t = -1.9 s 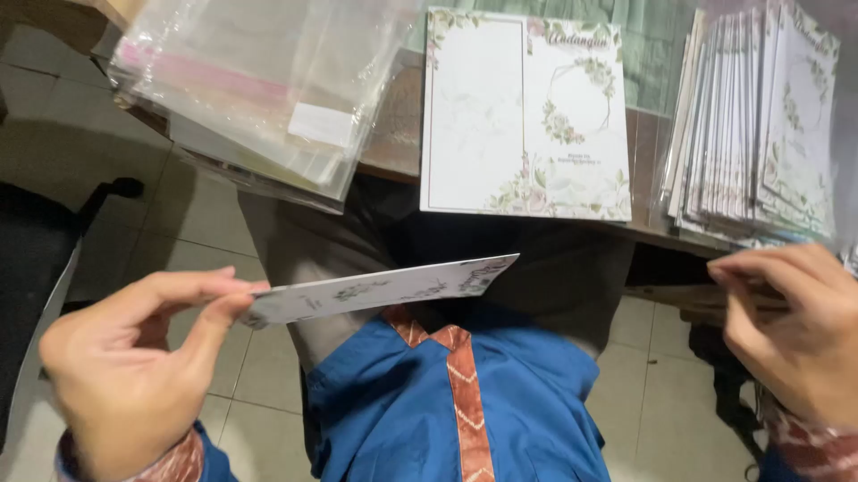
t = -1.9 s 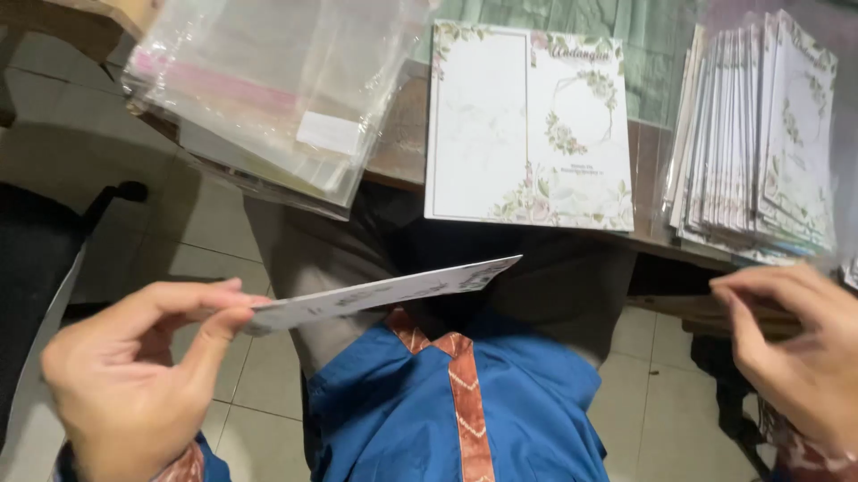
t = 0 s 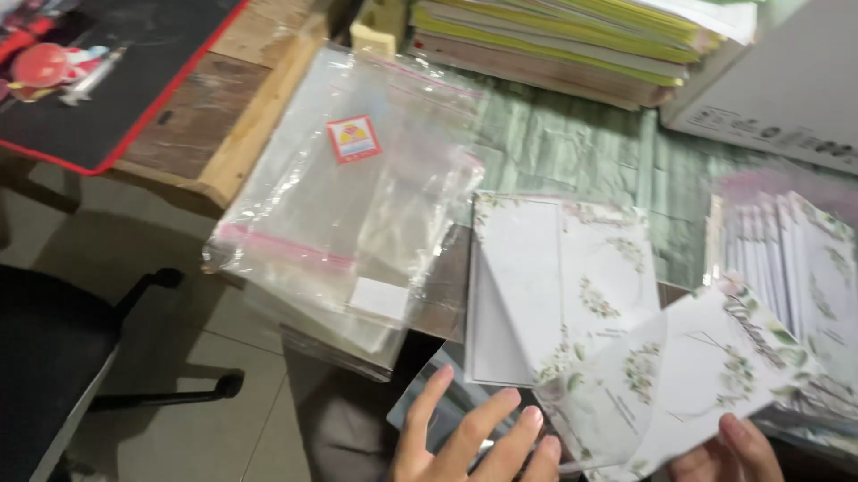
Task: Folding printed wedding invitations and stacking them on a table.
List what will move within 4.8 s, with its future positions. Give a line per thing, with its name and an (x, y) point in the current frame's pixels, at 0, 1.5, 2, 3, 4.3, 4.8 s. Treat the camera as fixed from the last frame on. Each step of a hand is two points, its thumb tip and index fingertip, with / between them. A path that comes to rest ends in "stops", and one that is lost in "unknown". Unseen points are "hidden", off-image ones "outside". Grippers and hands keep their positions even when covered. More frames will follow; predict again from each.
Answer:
folded floral invitation card: hidden outside (771, 209) (646, 218) (619, 219) (567, 292)
clear plastic sleeve: (463, 415) (548, 347) (564, 337) (578, 321) (573, 291) (570, 288)
left hand: (557, 452)/(551, 444) (593, 304)/(600, 308) (610, 286)/(610, 290) (649, 234)/(638, 198) (579, 271)/(572, 225) (599, 266)/(577, 215)

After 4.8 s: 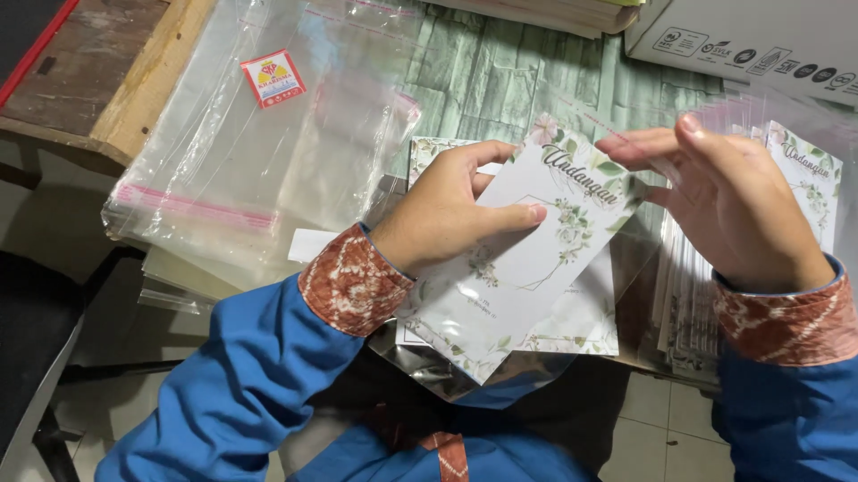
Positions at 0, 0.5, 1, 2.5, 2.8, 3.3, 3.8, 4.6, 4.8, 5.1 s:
folded floral invitation card: (526, 248) (504, 268) (545, 279) (792, 251) stops
clear plastic sleeve: (530, 244) (511, 262) (553, 262) (794, 244) stops
floral invitation sheet with blue-cornered back: (563, 308) (563, 308) (563, 308) (563, 308) (563, 308) (563, 308) (563, 308) (520, 263) (527, 283) (535, 297)
left hand: (542, 217)/(525, 160) (542, 206)/(541, 163) (619, 186)/(602, 146) (852, 404)/outside outside (373, 288)/(332, 240) (330, 299)/(328, 281) (370, 347)/(321, 237) (488, 396)/(501, 358) (486, 458)/(496, 392)
right hand: (681, 121)/(618, 155) (740, 116)/(651, 102) (724, 313)/(692, 243) outside outside (823, 440)/(816, 435) (527, 389)/(522, 358) (577, 368)/(550, 350) (589, 380)/(573, 367) (660, 439)/(667, 431)

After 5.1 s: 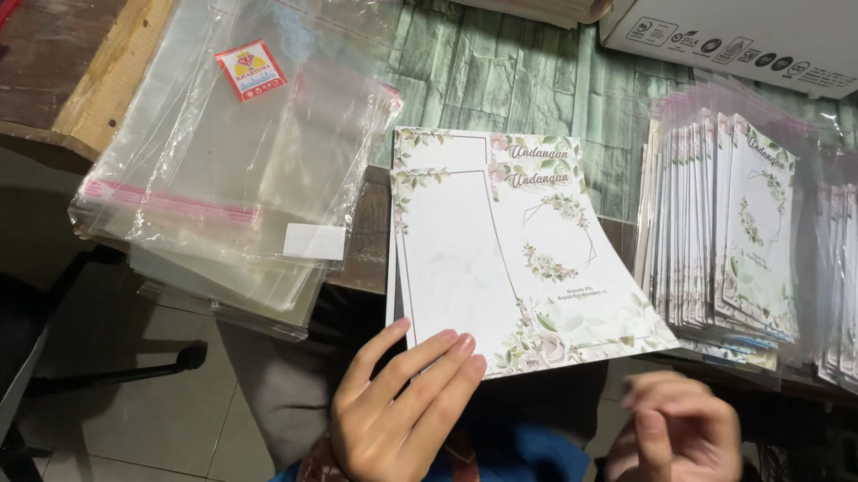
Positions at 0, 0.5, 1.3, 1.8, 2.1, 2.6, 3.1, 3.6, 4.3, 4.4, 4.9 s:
floral invitation sheet with blue-cornered back: (520, 270) (659, 262) outside (510, 463) (509, 481) outside outside (529, 479) outside outside outside
left hand: (478, 424)/(485, 364) outside/(465, 397) (395, 460)/(399, 416) (401, 442)/(414, 431) outside/(481, 422) (509, 454)/(501, 451) (502, 450)/(523, 428) (515, 453)/(524, 428) (515, 464)/(531, 441) (516, 465)/(531, 441) outside/(540, 453)
right hand: (640, 405)/(646, 398) (660, 371)/(679, 452) outside outside (551, 445)/(571, 447) (552, 411)/(557, 429) (541, 413)/(548, 404) (556, 414)/(556, 431) (553, 423)/(551, 433) (554, 424)/(552, 440) (556, 434)/(556, 446)

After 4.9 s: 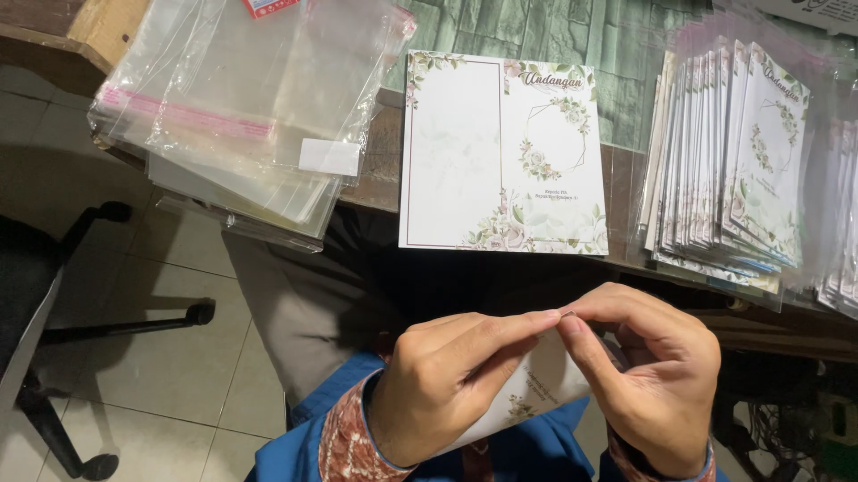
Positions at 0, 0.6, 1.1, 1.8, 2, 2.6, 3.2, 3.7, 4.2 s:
floral invitation sheet with blue-cornered back: (539, 382) (580, 333) (583, 330) (569, 321) (558, 320) (525, 210) (505, 176) (498, 151) (494, 162)
left hand: (528, 349)/(548, 316) (479, 334)/(481, 297) (483, 322)/(486, 287) (470, 309)/(472, 281) (456, 306)/(462, 281) (417, 216)/(461, 188) (424, 174)/(445, 142) (453, 125)/(447, 120) (495, 153)/(492, 137)
right hand: (562, 314)/(561, 327) (734, 286)/(717, 287) (743, 281)/(727, 283) (719, 268)/(718, 270) (699, 263)/(702, 269) (621, 164)/(608, 146) (564, 150)/(556, 145) (576, 147)/(555, 133) (534, 204)/(544, 126)

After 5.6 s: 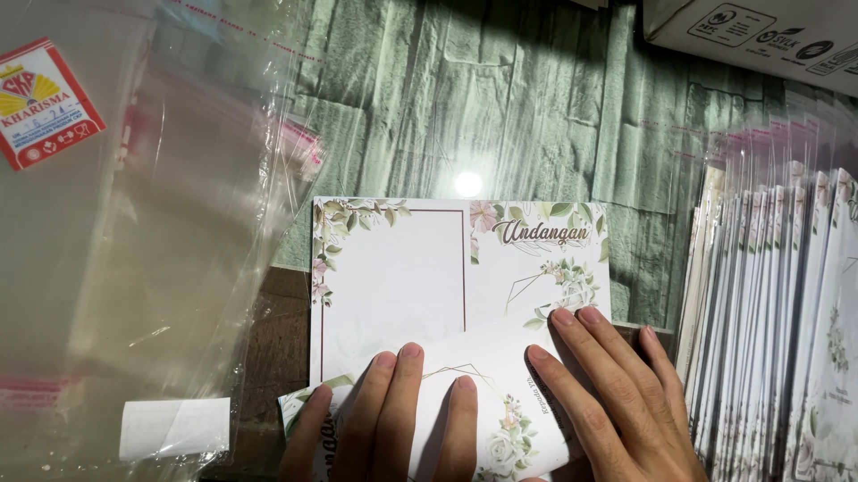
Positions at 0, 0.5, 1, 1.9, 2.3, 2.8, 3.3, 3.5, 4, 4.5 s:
floral invitation sheet with blue-cornered back: (469, 408) (470, 406) (471, 405) (471, 406) (479, 412) (477, 409) (469, 415) (458, 422) (471, 443) (464, 465)
left hand: (531, 479)/(462, 385) (464, 399)/(455, 380) (483, 417)/(452, 379) (473, 420)/(454, 377) (467, 437)/(454, 413) (468, 428)/(436, 415) (448, 411)/(446, 396) outside/(450, 398) outside/(440, 467) outside
right hand: outside/(533, 353) (543, 461)/(533, 352) (533, 478)/(533, 349) (530, 480)/(532, 348) (553, 378)/(536, 342) (543, 405)/(541, 347) (528, 438)/(539, 348) (499, 475)/(508, 357) (498, 481)/(496, 384) outside/(530, 443)

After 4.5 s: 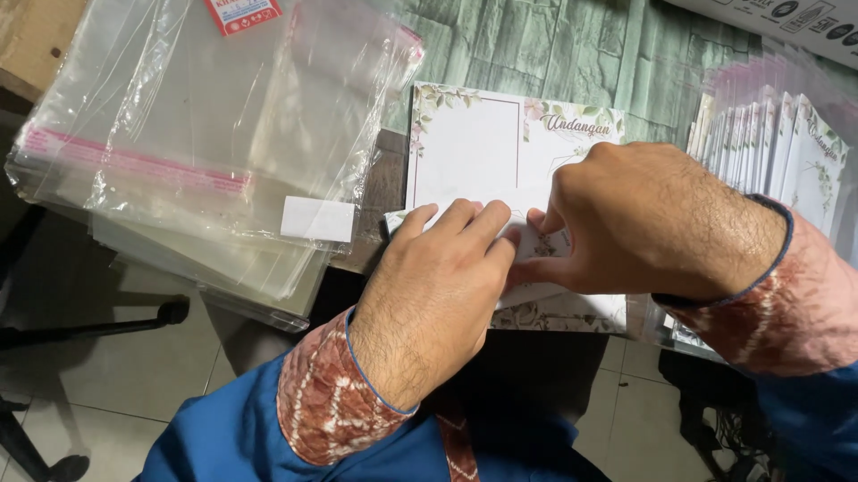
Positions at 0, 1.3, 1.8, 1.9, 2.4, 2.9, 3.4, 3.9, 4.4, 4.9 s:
floral invitation sheet with blue-cornered back: (523, 252) (516, 249) (510, 250) (507, 250) (508, 249) (504, 250) (503, 253) (505, 249) (506, 226) (505, 226)
left hand: (486, 280)/(495, 260) (496, 283)/(506, 235) (503, 291)/(509, 230) (504, 292)/(509, 231) (502, 292)/(513, 231) (502, 291)/(514, 230) (499, 290)/(511, 230) (511, 299)/(510, 230) (529, 304)/(557, 258) (558, 339)/(568, 276)
right hand: (507, 291)/(569, 247) (510, 305)/(599, 224) (597, 268)/(571, 229) (599, 272)/(573, 223) (547, 298)/(606, 208) (633, 250)/(582, 222) (658, 237)/(579, 213) (655, 240)/(582, 219) (604, 273)/(590, 227) (602, 276)/(588, 220)

